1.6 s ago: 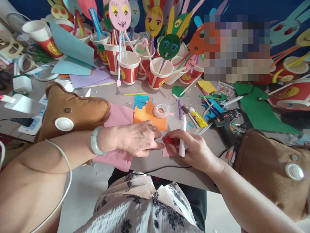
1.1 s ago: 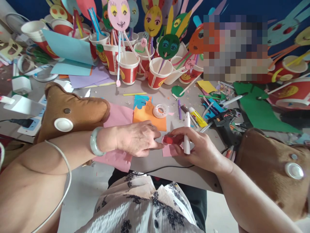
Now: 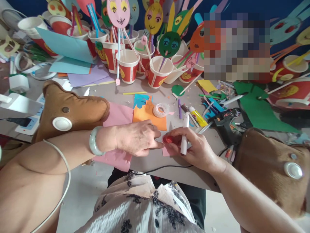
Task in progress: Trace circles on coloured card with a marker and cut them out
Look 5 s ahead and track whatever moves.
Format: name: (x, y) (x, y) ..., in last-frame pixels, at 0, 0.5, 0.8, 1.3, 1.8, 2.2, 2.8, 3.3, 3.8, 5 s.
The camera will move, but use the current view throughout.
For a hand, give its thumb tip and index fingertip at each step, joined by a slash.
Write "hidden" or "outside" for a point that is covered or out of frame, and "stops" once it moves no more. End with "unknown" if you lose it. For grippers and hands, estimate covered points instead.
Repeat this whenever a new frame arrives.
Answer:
white marker pen: (185, 134) (185, 135) (184, 135) (184, 134) (218, 131) (190, 122) (189, 123) (186, 126) (187, 125) (192, 159)
small pink card piece: (169, 148) (168, 148) (169, 148) (169, 149) (172, 146) (174, 146) (174, 145) (174, 146) (174, 146) (171, 147)
left hand: (149, 145)/(156, 146) (149, 145)/(154, 147) (150, 141)/(155, 143) (151, 141)/(167, 142) (150, 141)/(167, 141) (147, 140)/(169, 139) (146, 141)/(167, 141) (146, 140)/(169, 139) (143, 140)/(169, 139) (146, 140)/(170, 140)
right hand: (169, 142)/(170, 138) (169, 142)/(170, 138) (169, 142)/(170, 138) (170, 143)/(171, 137) (202, 124)/(188, 114) (173, 125)/(175, 126) (174, 126)/(172, 132) (172, 129)/(170, 134) (172, 128)/(172, 135) (175, 150)/(175, 151)

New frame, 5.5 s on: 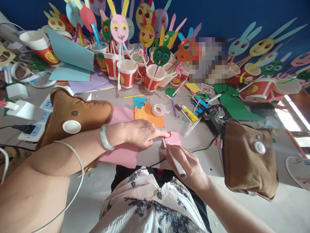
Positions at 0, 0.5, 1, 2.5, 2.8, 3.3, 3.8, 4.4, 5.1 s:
white marker pen: (176, 162) (163, 153) (165, 155) (196, 147) (191, 143) (194, 146) (185, 135) (199, 135) (190, 136)
small red bottle cap: (168, 134) (168, 135) (168, 134) (168, 134) (168, 135) (169, 135) (168, 135) (179, 132) (173, 134)
left hand: (150, 138)/(169, 135) (151, 140)/(169, 134) (151, 140)/(169, 135) (149, 139)/(169, 135) (149, 139)/(170, 135) (150, 139)/(170, 135) (150, 141)/(168, 143) (149, 142)/(162, 144) (148, 141)/(158, 145)
right hand: (171, 157)/(164, 148) (168, 150)/(158, 138) (170, 152)/(160, 144) (180, 142)/(178, 141) (177, 138)/(175, 138) (181, 138)/(177, 133) (171, 135)/(173, 132) (180, 136)/(184, 130) (176, 138)/(177, 132)

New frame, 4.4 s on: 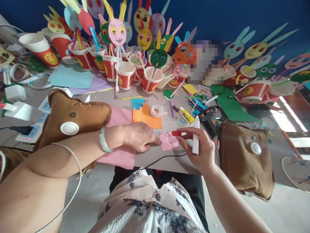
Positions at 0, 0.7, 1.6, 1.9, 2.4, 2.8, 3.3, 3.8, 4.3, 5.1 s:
white marker pen: (196, 136) (187, 137) (185, 137) (186, 138) (189, 138) (190, 139) (192, 138) (201, 130) (189, 124) (190, 128)
small red bottle cap: (176, 133) (170, 135) (170, 136) (170, 135) (170, 135) (170, 135) (171, 134) stops
left hand: (147, 143)/(160, 145) (146, 142)/(156, 146) (146, 143)/(157, 146) (149, 145)/(156, 146) (149, 144)/(151, 146) (153, 142)/(172, 139) (154, 141)/(172, 135) (151, 140)/(172, 135) (148, 138)/(172, 136) (151, 139)/(171, 134)
right hand: (177, 137)/(181, 131) (173, 139)/(174, 133) (173, 138)/(173, 134) (173, 137)/(174, 133) (173, 137)/(176, 131) (174, 138)/(177, 133) (175, 140)/(179, 130) (191, 126)/(184, 134) (182, 121)/(183, 136) (181, 127)/(182, 139)

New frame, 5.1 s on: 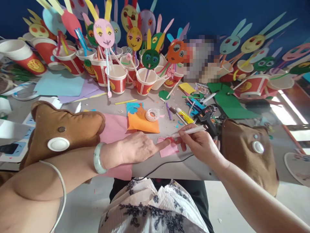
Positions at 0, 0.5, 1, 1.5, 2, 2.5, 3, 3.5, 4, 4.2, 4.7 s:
white marker pen: (188, 131) (197, 151) (187, 164) (183, 163) (190, 162) (199, 131) (168, 122) (168, 122) (176, 123) (182, 123) (180, 141)
right hand: (179, 131)/(180, 143) (182, 146)/(183, 149) (175, 155)/(174, 155) (174, 156)/(170, 156) (179, 154)/(177, 154) (186, 129)/(186, 137) (160, 128)/(169, 134) (161, 126)/(169, 132) (167, 126)/(175, 134) (173, 125)/(179, 130) (171, 145)/(169, 137)

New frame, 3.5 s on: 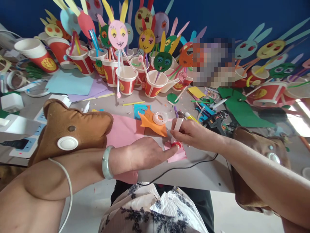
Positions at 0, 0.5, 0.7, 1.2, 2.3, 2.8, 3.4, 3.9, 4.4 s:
white marker pen: (177, 127) (185, 128) (192, 129) (189, 147) (230, 110) (185, 135) (194, 113) (184, 113) (186, 112)
small red bottle cap: (176, 146) (178, 145) (177, 145) (185, 150) (220, 110) (180, 130) (190, 112) (173, 113) (173, 113)
small pink card piece: (176, 153) (176, 153) (176, 154) (177, 159) (191, 165) stops
left hand: (156, 154)/(174, 148) (154, 150)/(176, 147) (155, 150)/(176, 146) (155, 150)/(176, 144) (167, 146)/(171, 146) (178, 133)/(171, 135) (165, 143)/(168, 140) (164, 141)/(166, 140) (167, 177)/(172, 159)
right hand: (169, 131)/(177, 137) (176, 130)/(184, 139) (181, 130)/(187, 136) (179, 151)/(177, 142) (210, 107)/(219, 101) (175, 139)/(165, 135) (186, 113)/(183, 108) (183, 117)/(179, 107) (183, 115)/(180, 108)

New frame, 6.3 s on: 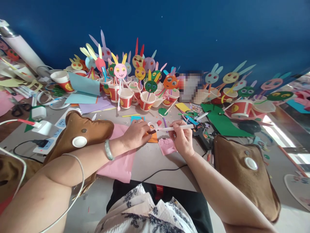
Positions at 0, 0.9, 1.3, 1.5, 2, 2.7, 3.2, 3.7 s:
white marker pen: (175, 128) (171, 129) (170, 128) (172, 128) (173, 129) (172, 109) stops
left hand: (150, 134)/(150, 134) (150, 135)/(149, 135) (152, 134)/(152, 135) (153, 134)/(152, 135) (156, 138)/(154, 136) (152, 140)/(149, 143) (154, 144)/(154, 139) (155, 143)/(152, 141)
right hand: (173, 122)/(171, 127) (167, 125)/(169, 130) (166, 125)/(167, 129) (166, 125)/(168, 129) (166, 127)/(169, 131) (173, 142)/(172, 140) (168, 141)/(170, 142) (162, 140)/(166, 142)

